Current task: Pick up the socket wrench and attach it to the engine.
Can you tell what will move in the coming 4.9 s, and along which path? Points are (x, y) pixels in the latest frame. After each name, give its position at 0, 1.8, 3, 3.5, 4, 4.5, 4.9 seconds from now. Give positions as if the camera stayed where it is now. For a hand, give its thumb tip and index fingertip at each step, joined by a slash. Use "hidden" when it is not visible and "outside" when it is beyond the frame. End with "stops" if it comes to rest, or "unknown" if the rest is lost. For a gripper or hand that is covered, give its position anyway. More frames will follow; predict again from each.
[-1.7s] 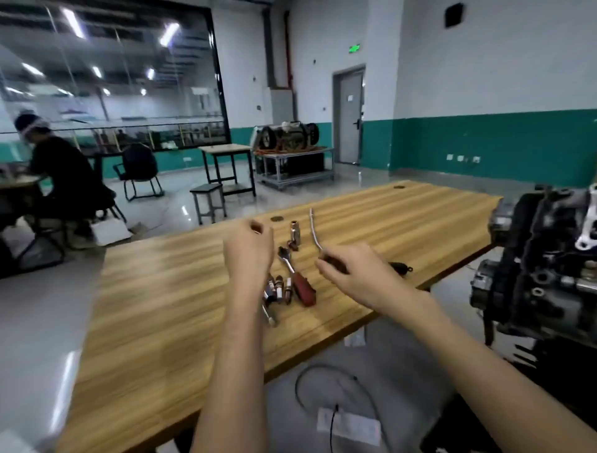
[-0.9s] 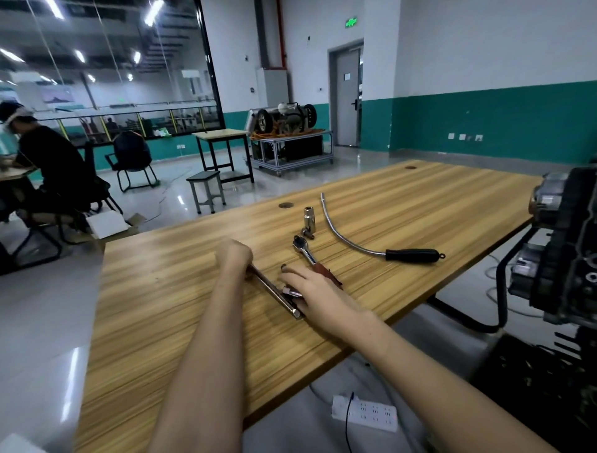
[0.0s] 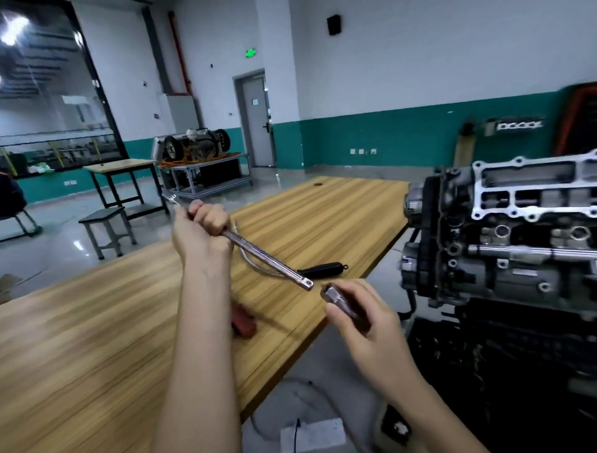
long chrome extension bar: (241, 242) (489, 237) hidden hidden hidden outside outside
chrome deep socket: (342, 304) outside hidden hidden hidden outside outside
spark plug: hidden hidden (196, 328) (284, 301) (387, 269) (535, 223) hidden
left hand: (188, 198)/(204, 208) (424, 178)/(461, 205) unknown
right hand: (335, 304)/(330, 287) (596, 343)/(581, 323) unknown

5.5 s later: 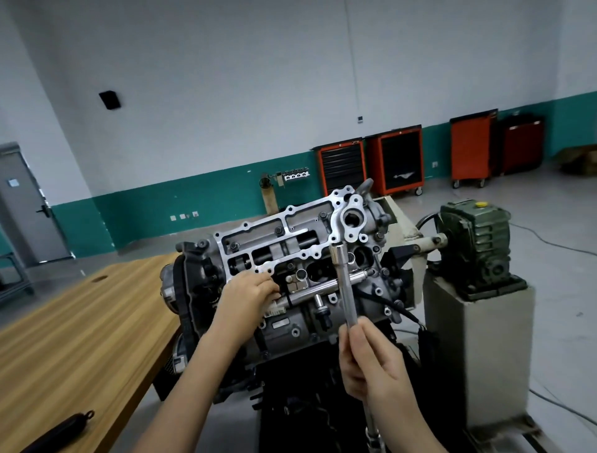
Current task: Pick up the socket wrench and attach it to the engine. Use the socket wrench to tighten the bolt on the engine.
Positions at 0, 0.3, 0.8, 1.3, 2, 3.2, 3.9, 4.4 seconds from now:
long chrome extension bar: (354, 336) (328, 264) (292, 272) (296, 329) (295, 327) (289, 315) (289, 319) (291, 322)
chrome deep socket: (376, 446) (324, 390) hidden hidden hidden hidden hidden hidden
left hand: (280, 303)/(278, 299) (327, 347)/(337, 344) (272, 292)/(285, 282) (284, 304)/(287, 297) (287, 294)/(283, 300) (286, 300)/(285, 300) stops
right hand: (346, 324)/(341, 355) (316, 269)/(304, 286) (284, 284)/(275, 272) (277, 325)/(266, 312) (282, 325)/(270, 307) (276, 316)/(281, 299) (278, 317)/(279, 303) (278, 323)/(270, 304)

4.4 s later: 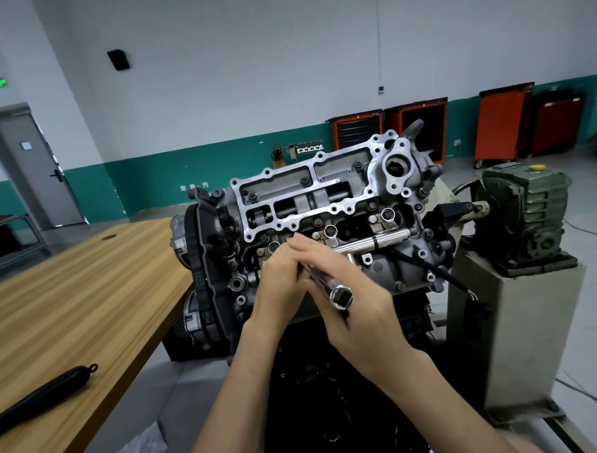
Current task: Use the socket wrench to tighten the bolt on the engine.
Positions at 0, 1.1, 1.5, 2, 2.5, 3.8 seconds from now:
long chrome extension bar: (322, 279) (322, 281) (319, 281) (319, 279) (322, 281) (329, 263)
right hand: (311, 277)/(302, 254) (308, 281)/(295, 261) (306, 279)/(297, 259) (310, 277)/(314, 255) (308, 280)/(297, 260) (321, 269)/(320, 249)

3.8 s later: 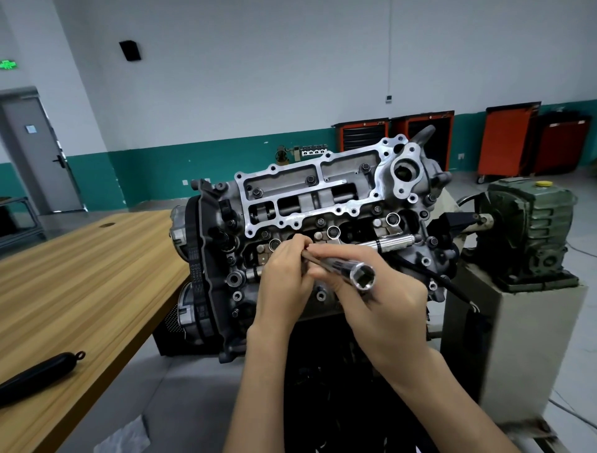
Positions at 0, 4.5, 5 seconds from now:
long chrome extension bar: (331, 264) hidden (332, 293)

